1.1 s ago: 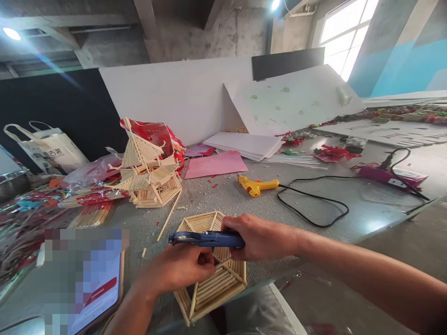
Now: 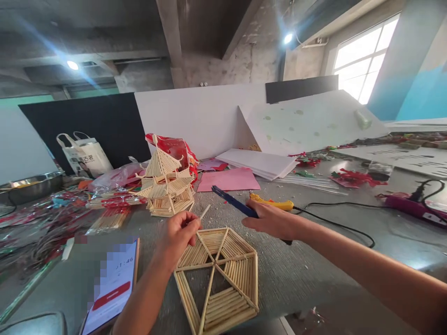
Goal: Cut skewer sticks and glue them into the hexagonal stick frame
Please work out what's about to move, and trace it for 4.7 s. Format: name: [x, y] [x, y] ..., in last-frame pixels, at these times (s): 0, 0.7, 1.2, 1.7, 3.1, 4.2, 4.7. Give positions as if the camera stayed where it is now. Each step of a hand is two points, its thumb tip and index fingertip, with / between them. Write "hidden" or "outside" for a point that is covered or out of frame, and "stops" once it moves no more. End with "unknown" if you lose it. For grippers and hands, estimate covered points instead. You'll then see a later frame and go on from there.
blue-handled cutters: [237, 204] [217, 217] [218, 218] [218, 218] [210, 215] [204, 218] [204, 220]
short skewer stick piece: [204, 213] [193, 203] [194, 202] [194, 202] [189, 206] [183, 217] [184, 219]
left hand: [201, 222]/[200, 226] [190, 211]/[190, 213] [189, 211]/[189, 211] [189, 212]/[190, 210] [190, 208]/[185, 209] [188, 224]/[179, 218] [189, 227]/[183, 228]
right hand: [244, 221]/[249, 220] [231, 232]/[236, 231] [232, 231]/[236, 232] [230, 231]/[235, 232] [222, 226]/[230, 227] [215, 226]/[224, 224] [209, 231]/[225, 225]

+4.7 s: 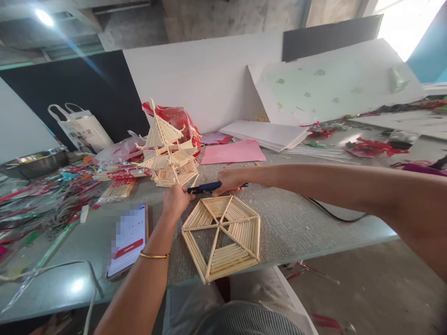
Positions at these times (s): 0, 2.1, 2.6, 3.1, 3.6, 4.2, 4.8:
blue-handled cutters: [210, 187] [225, 172] stops
short skewer stick piece: [190, 189] [206, 187] [231, 233] [230, 238] hidden hidden hidden
left hand: [194, 196]/[189, 196] [207, 191]/[204, 191] [233, 235]/[232, 239] [229, 238]/[230, 244] [226, 238]/[234, 249] [225, 237]/[234, 251] [226, 236]/[231, 251]
right hand: [214, 199]/[231, 194] [223, 164]/[224, 163] [220, 185]/[220, 186] [228, 193]/[231, 194] [229, 199]/[230, 199] stops

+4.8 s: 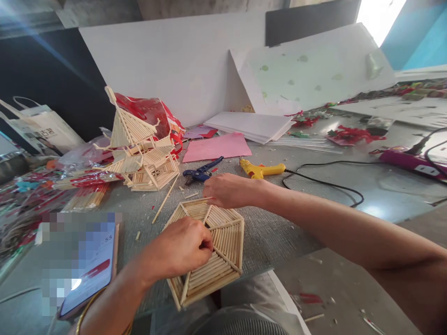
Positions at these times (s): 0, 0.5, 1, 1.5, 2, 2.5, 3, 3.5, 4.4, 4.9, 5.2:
blue-handled cutters: [202, 173] [202, 173] [202, 173] [202, 173] [192, 170] [198, 177] [196, 180] [196, 179] [192, 180] stops
short skewer stick piece: hidden hidden hidden [192, 201] [172, 180] [176, 181] [177, 185] [177, 183] stops
left hand: [203, 249]/[209, 266] [204, 249]/[206, 263] [204, 249]/[208, 259] [195, 195]/[194, 203] [179, 189]/[179, 191] [176, 187]/[176, 186] [177, 187]/[176, 187] [179, 185]/[175, 185] [177, 183]/[170, 186] stops
right hand: [209, 202]/[212, 201] [208, 203]/[211, 202] [208, 205]/[210, 203] [208, 186]/[204, 164] [209, 179]/[211, 172] [218, 189]/[215, 177] [216, 193]/[215, 186] [213, 195]/[216, 188] [212, 200]/[212, 197] [213, 203]/[213, 199] [212, 198]/[214, 197]

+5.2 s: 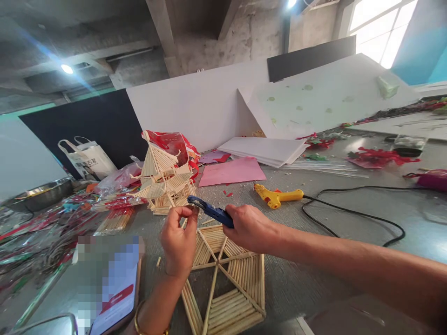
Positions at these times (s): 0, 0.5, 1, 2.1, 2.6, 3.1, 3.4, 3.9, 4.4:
blue-handled cutters: [214, 213] [218, 197] [214, 207] [218, 210] stops
yellow hot glue gun: [275, 196] [275, 196] [275, 196] [275, 196] [275, 196] [275, 196] [275, 196] [267, 190] [244, 215]
short skewer stick piece: [193, 208] [199, 208] [229, 281] [226, 286] [227, 287] [227, 281] [221, 232] [209, 214] [210, 206]
left hand: [196, 210]/[189, 215] [199, 210]/[191, 209] [225, 282]/[229, 287] [224, 288]/[227, 288] [221, 288]/[228, 290] [225, 283]/[225, 281] [223, 236]/[225, 236] [213, 211]/[211, 212] [212, 210]/[210, 210]
right hand: [228, 226]/[230, 225] [229, 206]/[233, 206] [208, 216]/[219, 202] [213, 215]/[220, 206] [214, 213]/[220, 206] [211, 210]/[213, 205] [245, 185]/[245, 180] [277, 194]/[271, 190] [249, 215]/[241, 208]

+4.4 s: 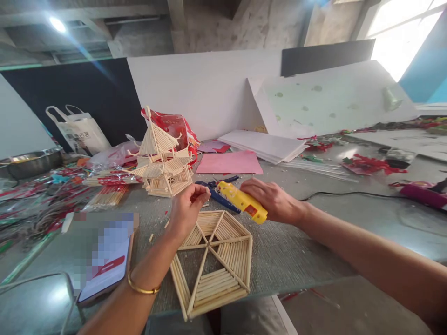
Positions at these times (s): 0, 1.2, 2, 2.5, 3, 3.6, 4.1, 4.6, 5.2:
yellow hot glue gun: [242, 201] [242, 211] [244, 192] [239, 216] [239, 217] [239, 217] [239, 211] [240, 217] [247, 180]
short skewer stick piece: [208, 191] [207, 193] [196, 186] [200, 188] [201, 189] [200, 190] [201, 189] [201, 191] [207, 197]
left hand: [210, 194]/[207, 194] [207, 195]/[208, 194] [199, 187]/[196, 188] [200, 187]/[198, 188] [200, 188]/[198, 189] [199, 187]/[199, 190] [200, 188]/[198, 189] [201, 189]/[198, 190] [209, 197]/[208, 197]
right hand: [246, 203]/[238, 195] [246, 208]/[246, 209] [248, 196]/[246, 194] [244, 209]/[242, 210] [244, 210]/[242, 212] [243, 209]/[243, 212] [244, 206]/[245, 209] [245, 210]/[245, 213] [256, 183]/[256, 182]

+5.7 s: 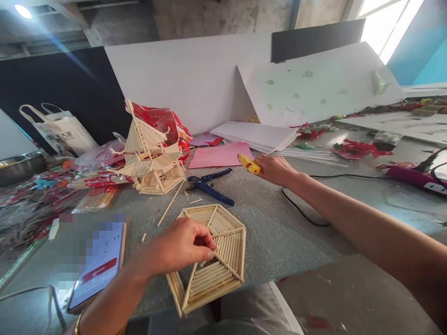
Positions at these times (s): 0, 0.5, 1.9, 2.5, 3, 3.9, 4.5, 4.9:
yellow hot glue gun: [250, 165] [249, 167] [247, 173] stops
left hand: [211, 255]/[214, 256] [208, 256]/[213, 261] [204, 256]/[210, 268] [207, 256]/[213, 265] [208, 257]/[213, 267] [208, 256]/[212, 264] [208, 256]/[212, 266] [206, 255]/[214, 263]
right hand: [252, 170]/[256, 166] [252, 171]/[256, 169] [249, 179]/[252, 175] [248, 181]/[251, 174] [248, 181]/[252, 175] [249, 181]/[253, 176] [248, 181]/[253, 176] [251, 183]/[254, 176]

